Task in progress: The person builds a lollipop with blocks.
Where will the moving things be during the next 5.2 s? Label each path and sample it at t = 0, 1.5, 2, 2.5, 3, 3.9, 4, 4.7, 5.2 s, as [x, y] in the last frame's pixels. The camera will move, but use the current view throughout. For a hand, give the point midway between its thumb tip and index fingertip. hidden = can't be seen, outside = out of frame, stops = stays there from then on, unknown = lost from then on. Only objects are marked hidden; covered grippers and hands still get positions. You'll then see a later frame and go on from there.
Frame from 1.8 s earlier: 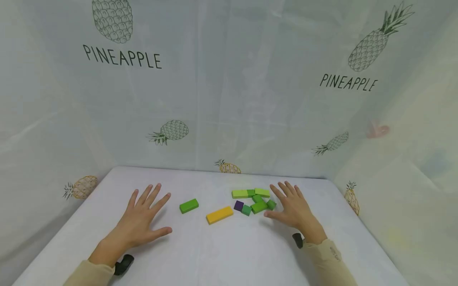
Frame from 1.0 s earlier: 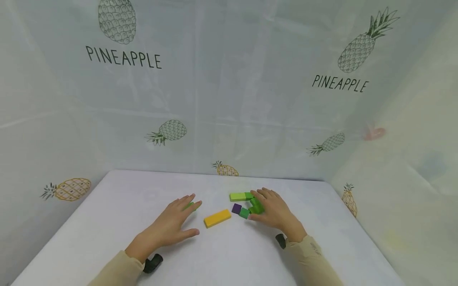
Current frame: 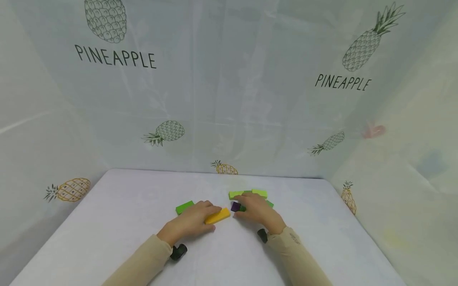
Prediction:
long yellow block: [218, 216] [214, 229] [212, 236] [212, 244] [214, 249] [216, 250] [216, 251] [217, 254] [218, 255]
purple cube: [235, 207] [233, 208] [227, 210] [221, 216] [218, 225] [217, 228] stops
left hand: [219, 222] [214, 241] [212, 249] [211, 259] [213, 264] [217, 263] stops
right hand: [235, 210] [233, 211] [227, 214] [220, 220] [217, 228] [215, 232] stops

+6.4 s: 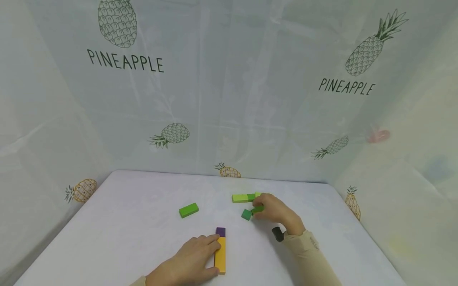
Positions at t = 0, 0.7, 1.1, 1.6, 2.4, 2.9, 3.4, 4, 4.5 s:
green rectangular block: [258, 210] [256, 209] [257, 212] [255, 215] [247, 224] [233, 221] [223, 221] stops
dark green cube: [247, 214] [247, 214] [247, 214] [243, 216] [237, 216] hidden hidden hidden hidden
right hand: [255, 214] [251, 215] [257, 218] [254, 222] [251, 228] [236, 225] [225, 225] stops

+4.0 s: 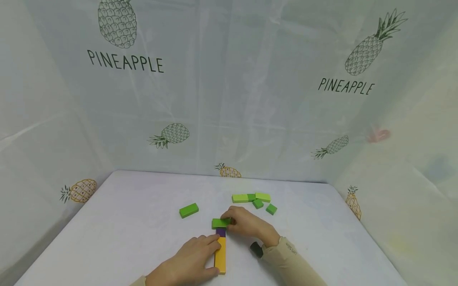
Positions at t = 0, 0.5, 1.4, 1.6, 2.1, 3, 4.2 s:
dark green cube: hidden hidden hidden hidden hidden [237, 213] [221, 211]
left hand: [221, 267] [221, 267] [222, 257] stops
right hand: [224, 227] [224, 228] [224, 228] [224, 228] [224, 228] [234, 219] [221, 214]

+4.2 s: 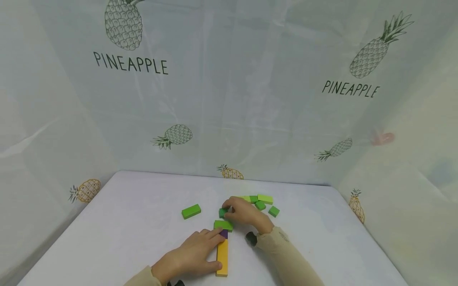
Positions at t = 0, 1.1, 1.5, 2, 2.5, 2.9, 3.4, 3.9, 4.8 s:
green cube: [260, 205] [260, 205] [260, 205] [260, 205] [261, 205] [261, 206] [261, 207] [260, 209] [247, 214]
right hand: [223, 215] [218, 219] [218, 219] [230, 213] [249, 209] [259, 210] [261, 213] [259, 213] [247, 217]

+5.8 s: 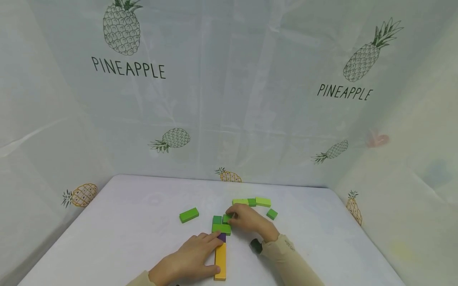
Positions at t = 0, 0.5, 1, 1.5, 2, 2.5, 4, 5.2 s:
lime rectangular block: [240, 202] [240, 202] [240, 202] [240, 202] [239, 203] [240, 205] [239, 213] [234, 218]
right hand: [227, 222] [225, 222] [225, 223] [235, 211] [240, 207] [239, 211] [239, 218] [235, 223]

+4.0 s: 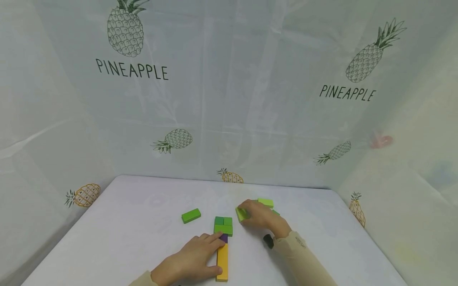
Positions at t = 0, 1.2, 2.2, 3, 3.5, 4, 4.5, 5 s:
green rectangular block: [191, 216] [191, 216] [191, 216] [191, 216] [191, 216] [191, 216] [193, 218] [199, 221]

